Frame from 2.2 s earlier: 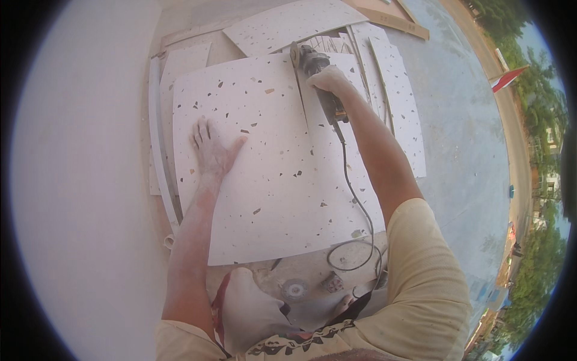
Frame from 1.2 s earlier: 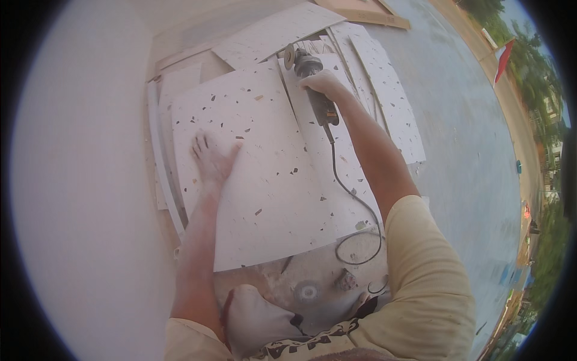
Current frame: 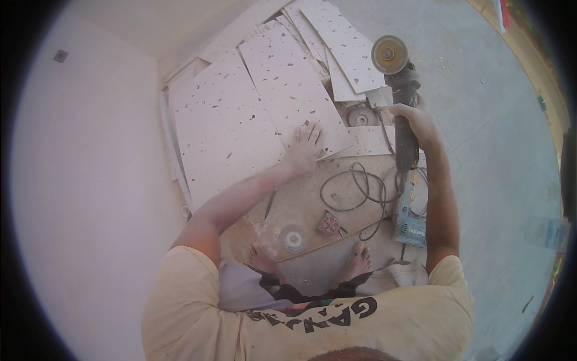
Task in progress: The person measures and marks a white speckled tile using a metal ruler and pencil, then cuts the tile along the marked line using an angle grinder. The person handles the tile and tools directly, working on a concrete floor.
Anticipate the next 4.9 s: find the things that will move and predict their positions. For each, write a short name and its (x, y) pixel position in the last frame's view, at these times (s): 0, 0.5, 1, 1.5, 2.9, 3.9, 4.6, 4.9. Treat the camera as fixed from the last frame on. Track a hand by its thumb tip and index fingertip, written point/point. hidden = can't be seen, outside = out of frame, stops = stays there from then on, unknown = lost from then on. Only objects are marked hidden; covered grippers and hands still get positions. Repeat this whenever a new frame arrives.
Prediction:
black angle grinder: (404, 101) (416, 102) (427, 99) (423, 103) (350, 96) (281, 91) (262, 93) (267, 93)
narrow white speckled tile piece: (290, 88) (299, 85) (300, 88) (318, 76) (305, 78) (320, 78) (325, 69) (334, 67)
left hand: (318, 158)/(322, 129) (336, 147)/(341, 123) (286, 105)/(278, 108) (294, 82)/(291, 87) (359, 164)/(357, 147) (303, 110)/(299, 110) (281, 107)/(278, 108) (285, 105)/(283, 106)
right hand: (394, 105)/(400, 97) (407, 107)/(411, 101) (417, 104)/(421, 98) (415, 107)/(419, 103) (344, 89)/(343, 96) (355, 99)/(370, 100) (372, 89)/(375, 98) (380, 84)/(385, 94)

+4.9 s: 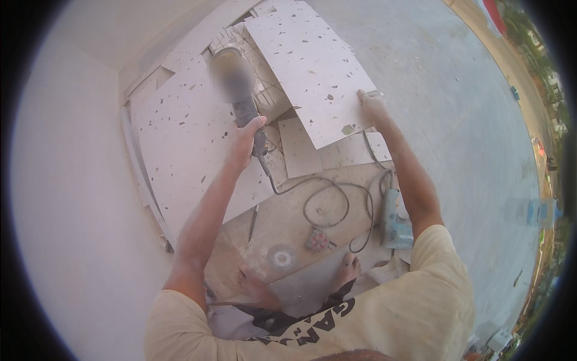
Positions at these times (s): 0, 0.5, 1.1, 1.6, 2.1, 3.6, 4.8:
black angle grinder: (243, 106) (260, 90) (265, 75) (264, 74) (270, 77) stops
narrow white speckled tile piece: (311, 74) (330, 60) (331, 61) (329, 59) (333, 71) stops
red and black tape measure: (317, 240) (317, 240) (317, 240) (317, 240) (317, 240) (317, 240) (297, 236)
dark pencil: (253, 223) (253, 223) (253, 223) (253, 223) (253, 223) (275, 219) hidden
left hand: (263, 118)/(259, 120) (276, 100)/(272, 107) (276, 78)/(265, 92) (278, 77)/(260, 89) (253, 107)/(232, 110) (163, 192)/(154, 194) (291, 241)/(289, 229)
right hand: (359, 90)/(362, 100) (373, 79)/(375, 89) (374, 84)/(376, 84) (376, 87)/(383, 85) (377, 85)/(388, 80) (289, 218)/(286, 212) (304, 252)/(297, 222)

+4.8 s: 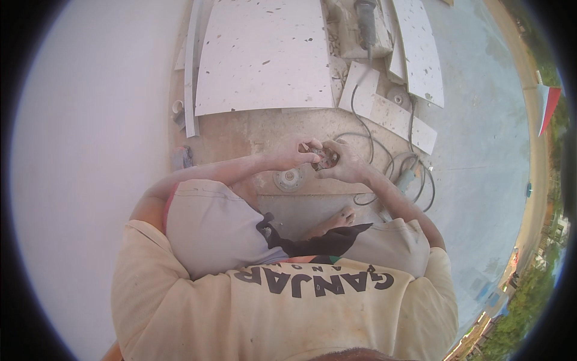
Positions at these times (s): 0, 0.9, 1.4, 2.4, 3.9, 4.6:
red and black tape measure: (324, 157) (379, 102) (376, 106) (374, 103) outside outside
left hand: (316, 159)/(317, 148) (190, 113)/(189, 117) (194, 111)/(193, 113) (188, 111)/(187, 111) outside outside
right hand: (319, 176)/(324, 148) (383, 117)/(386, 100) (381, 121)/(384, 102) (376, 118)/(380, 101) outside outside

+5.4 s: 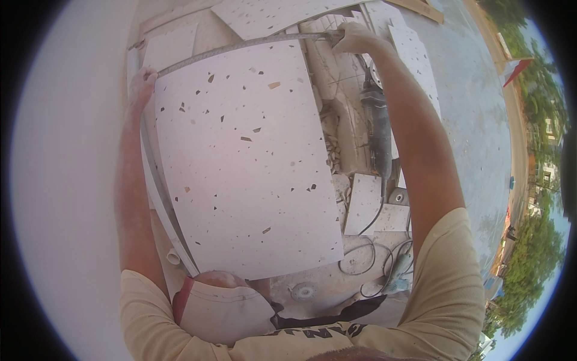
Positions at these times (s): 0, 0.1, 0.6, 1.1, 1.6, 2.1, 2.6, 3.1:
black angle grinder: (377, 121) (377, 121) (377, 121) (377, 121) (377, 121) (372, 123) (374, 164) (363, 159)
red and black tape measure: (336, 37) (333, 36) (357, 134) (345, 274) (340, 281) stops
dark pencil: hidden hidden hidden (349, 245) (326, 261) stops
left hand: (154, 74)/(154, 74) (154, 73)/(154, 74) (183, 93)/(185, 92) (322, 273)/(326, 263) (338, 232)/(335, 225) (373, 188)/(357, 164) (362, 223)/(364, 204) (360, 224)/(348, 205)
right hand: (336, 52)/(340, 35) (333, 51)/(338, 36) (346, 150)/(360, 119) (340, 281)/(349, 260) (363, 206)/(374, 187) (356, 138)/(359, 135) (368, 154)/(355, 153) (350, 160)/(359, 147)

